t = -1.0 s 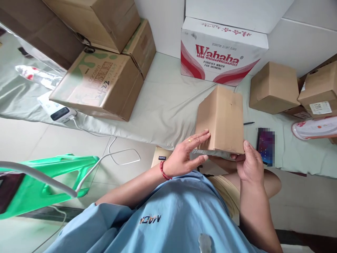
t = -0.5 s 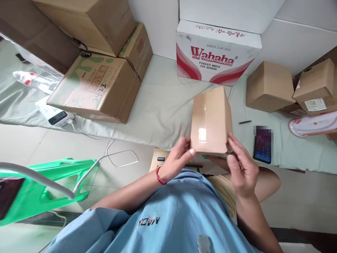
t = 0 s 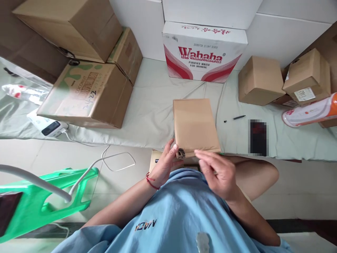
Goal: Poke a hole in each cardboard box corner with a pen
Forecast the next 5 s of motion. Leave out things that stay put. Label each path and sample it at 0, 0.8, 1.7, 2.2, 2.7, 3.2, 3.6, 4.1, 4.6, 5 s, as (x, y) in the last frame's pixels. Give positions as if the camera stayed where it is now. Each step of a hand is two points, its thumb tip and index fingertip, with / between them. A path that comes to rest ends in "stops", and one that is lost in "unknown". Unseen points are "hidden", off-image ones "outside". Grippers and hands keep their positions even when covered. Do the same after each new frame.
plain brown cardboard box: (196, 126) (199, 138) (203, 134) (204, 132) (204, 133) (204, 134) (204, 134) (205, 133) stops
clear pen with black grip: (240, 117) (237, 118) (197, 101) (201, 101) (197, 105) (204, 102) (204, 102) (222, 91) (280, 125) (205, 96)
left hand: (177, 143)/(179, 139) (173, 139)/(179, 127) (190, 125)/(183, 116) (186, 122)/(186, 115) (185, 122)/(186, 115) (185, 122)/(186, 115) (185, 122)/(186, 115) (185, 122)/(186, 115) (185, 129)/(180, 125) (186, 128)/(182, 126)
right hand: (204, 162)/(195, 154) (238, 123)/(235, 118) (188, 106)/(191, 108) (193, 104)/(191, 109) (189, 107)/(187, 112) (195, 104)/(194, 109) (196, 103)/(194, 108) (214, 86)/(213, 89) (274, 112)/(268, 120) (192, 100)/(194, 103)

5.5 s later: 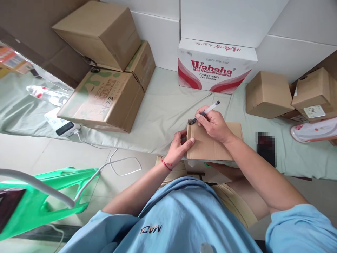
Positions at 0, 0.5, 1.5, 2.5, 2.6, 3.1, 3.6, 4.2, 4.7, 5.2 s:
plain brown cardboard box: (213, 143) (213, 142) (212, 142) (216, 141) (216, 141) (214, 140) (220, 141) (209, 141) (231, 139) (219, 141)
clear pen with black grip: (207, 111) (205, 111) (204, 111) (269, 135) (262, 142) (243, 139) stops
smartphone: (266, 149) (266, 149) (266, 149) (266, 149) (266, 149) (266, 149) (267, 150) (231, 146) (202, 141) hidden
left hand: (194, 138)/(188, 134) (194, 138)/(188, 134) (194, 139)/(188, 134) (194, 138)/(189, 134) (194, 138)/(189, 134) (189, 143)/(185, 142) (201, 153)/(192, 144) stops
right hand: (195, 115)/(197, 119) (193, 115)/(195, 119) (195, 112)/(197, 116) (264, 130)/(261, 127) (259, 140)/(255, 136) (253, 153)/(278, 152) (256, 155)/(275, 157) (222, 157)/(242, 143) (193, 152)/(213, 136) unknown

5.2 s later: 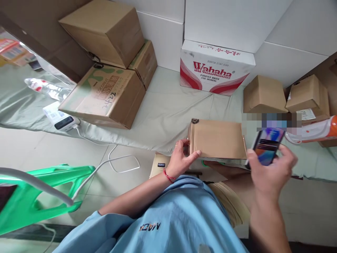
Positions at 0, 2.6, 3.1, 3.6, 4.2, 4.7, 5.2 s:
plain brown cardboard box: (217, 139) hidden hidden (84, 73) stops
plain brown cardboard box: (264, 96) (264, 96) (264, 96) (264, 96) (264, 96) (261, 94) (271, 107)

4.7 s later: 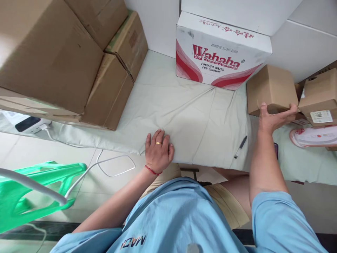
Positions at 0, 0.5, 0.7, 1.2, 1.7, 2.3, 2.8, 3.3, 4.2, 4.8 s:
plain brown cardboard box: (272, 90) (284, 109) (270, 130) (216, 151) (222, 178) (206, 173) (212, 166) (217, 176) (218, 178) (218, 195)
left hand: (170, 144)/(170, 137) (171, 145)/(171, 137) (173, 145)/(171, 136) (187, 170)/(188, 146) (187, 169)/(186, 146) (164, 147)/(172, 143) (169, 147)/(174, 149) (172, 171)/(176, 157) (180, 174)/(179, 156) (168, 173)/(175, 162)
right hand: (259, 110)/(287, 104) (304, 137)/(291, 131) (307, 162)/(283, 143) (250, 164)/(230, 151) (258, 178)/(239, 159) (255, 180)/(245, 156) (259, 182)/(252, 158) (258, 171)/(259, 157) (264, 175)/(247, 162) (263, 195)/(264, 158)

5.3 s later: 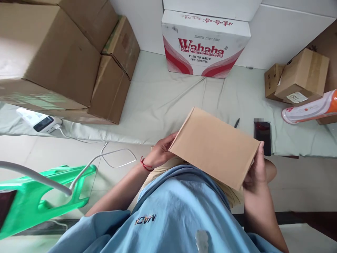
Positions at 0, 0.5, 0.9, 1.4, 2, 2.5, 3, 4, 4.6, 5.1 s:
plain brown cardboard box: (215, 147) (213, 146) (205, 135) (197, 127) (193, 122) (193, 123) (192, 127) stops
clear pen with black grip: (237, 124) (237, 124) (237, 124) (237, 124) (231, 123) (260, 102) (252, 63) (238, 75) (241, 75) (240, 81)
left hand: (183, 154)/(186, 137) (185, 149)/(186, 128) (175, 140)/(180, 120) (199, 167)/(210, 157) (223, 164)/(229, 142) (225, 163)/(226, 137) (223, 168)/(224, 142) (219, 170)/(224, 147) stops
right hand: (264, 141)/(238, 140) (259, 136)/(250, 132) (241, 134)/(231, 131) (225, 130)/(222, 129) (236, 126)/(231, 126) (247, 109)/(250, 110) (245, 88)/(241, 92) (221, 108)/(221, 114) (222, 100)/(222, 107) (221, 110)/(222, 117)

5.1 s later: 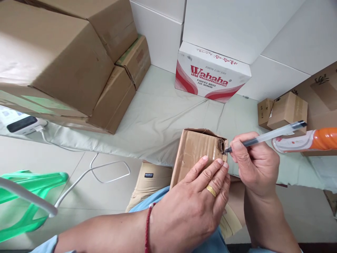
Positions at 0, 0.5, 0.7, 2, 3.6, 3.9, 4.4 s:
plain brown cardboard box: (198, 153) (198, 154) (198, 154) (178, 141) (170, 139) (174, 140) (179, 137)
clear pen with black grip: (265, 137) (259, 136) (263, 137) (244, 148) (225, 144) stops
smartphone: hidden hidden hidden hidden (252, 166) (229, 155) (217, 160)
left hand: (225, 205)/(231, 179) (225, 206)/(232, 179) (224, 205)/(232, 179) (199, 186)/(209, 165) (140, 137)/(148, 138) (150, 140)/(154, 144) (161, 140)/(150, 131)
right hand: (232, 143)/(231, 149) (228, 143)/(228, 150) (230, 142)/(229, 148) (239, 142)/(235, 138) (248, 169)/(249, 168) (229, 162)/(221, 147) (217, 170)/(213, 151)

